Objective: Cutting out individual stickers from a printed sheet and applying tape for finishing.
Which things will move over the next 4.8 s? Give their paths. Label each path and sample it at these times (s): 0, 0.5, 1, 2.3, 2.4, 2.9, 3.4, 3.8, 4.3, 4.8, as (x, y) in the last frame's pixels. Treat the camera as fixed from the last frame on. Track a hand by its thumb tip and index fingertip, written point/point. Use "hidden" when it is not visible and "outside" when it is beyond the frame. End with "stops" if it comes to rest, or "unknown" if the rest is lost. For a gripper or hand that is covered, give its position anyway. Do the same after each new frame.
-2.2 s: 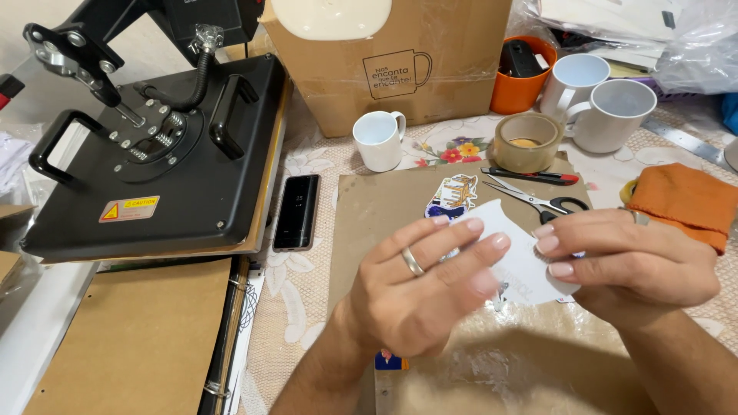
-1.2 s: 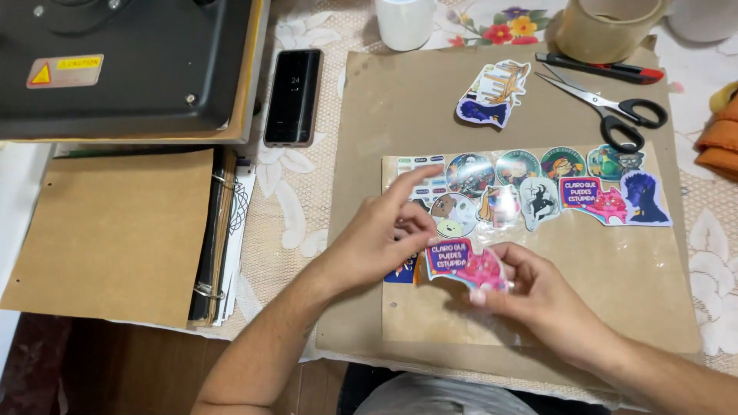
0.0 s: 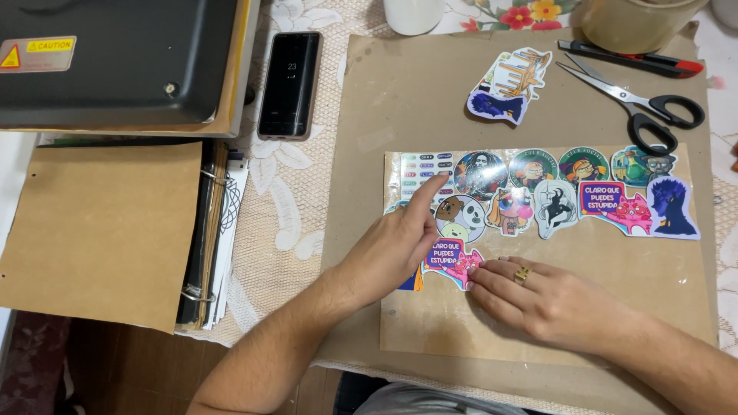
pink cat sticker with purple text sign: (454, 261) (462, 262) (468, 272) stops
black-handled scissors: (632, 100) (632, 100) (632, 100) (632, 100) (630, 96) (689, 110) (600, 305) (599, 292) (592, 238) (567, 243)
left hand: (430, 235)/(446, 178) (441, 295)/(451, 225) (490, 266)/(501, 241) (489, 242)/(492, 237) (478, 236)/(481, 227) (500, 235)/(507, 222) (548, 249)/(553, 236) (550, 243)/(559, 234) (546, 252)/(554, 235) (510, 207)/(531, 180)
right hand: (491, 302)/(472, 285) (482, 309)/(472, 289) (512, 269)/(518, 240) (625, 155)/(624, 106) (652, 129)/(641, 89) (653, 172)/(670, 128) (541, 345)/(559, 305) (536, 329)/(555, 302) (562, 250)/(584, 243) (567, 243)/(573, 227)

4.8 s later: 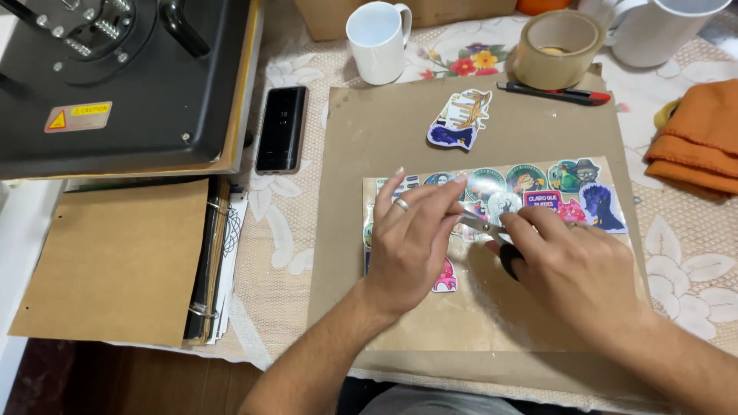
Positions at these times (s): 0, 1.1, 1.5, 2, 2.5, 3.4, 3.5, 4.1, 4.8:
blue silhouette head sticker: (451, 136) (439, 123) (462, 245) (465, 263) stops
black-handled scissors: (494, 232) (576, 129) stops
left hand: (455, 210)/(460, 185) (371, 199)/(343, 160) (438, 247)/(419, 237) (453, 266)/(435, 259) (440, 259)/(388, 253) (434, 313)/(435, 263) (439, 321)/(440, 266) (455, 351)/(457, 275) (432, 305)/(453, 251)
right hand: (513, 241)/(515, 226) (456, 124)/(459, 117) (497, 237)/(487, 246) (482, 269)/(477, 263) (489, 265)/(476, 261) (477, 258)/(485, 231) (476, 259)/(484, 231) (470, 264)/(485, 231) (483, 259)/(473, 252)

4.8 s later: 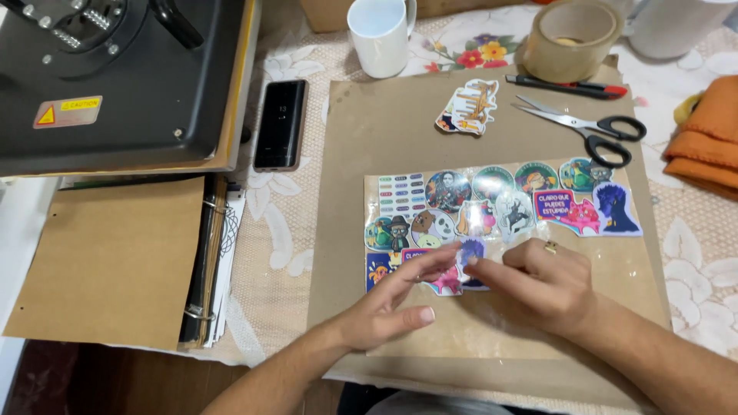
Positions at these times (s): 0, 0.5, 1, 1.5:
left hand: (434, 314)/(455, 256) (451, 283)/(450, 211) (485, 282)/(502, 227) (468, 122)/(488, 76)
right hand: (488, 263)/(476, 257) (497, 258)/(485, 254) (524, 238)/(515, 238) (523, 226)/(519, 208)

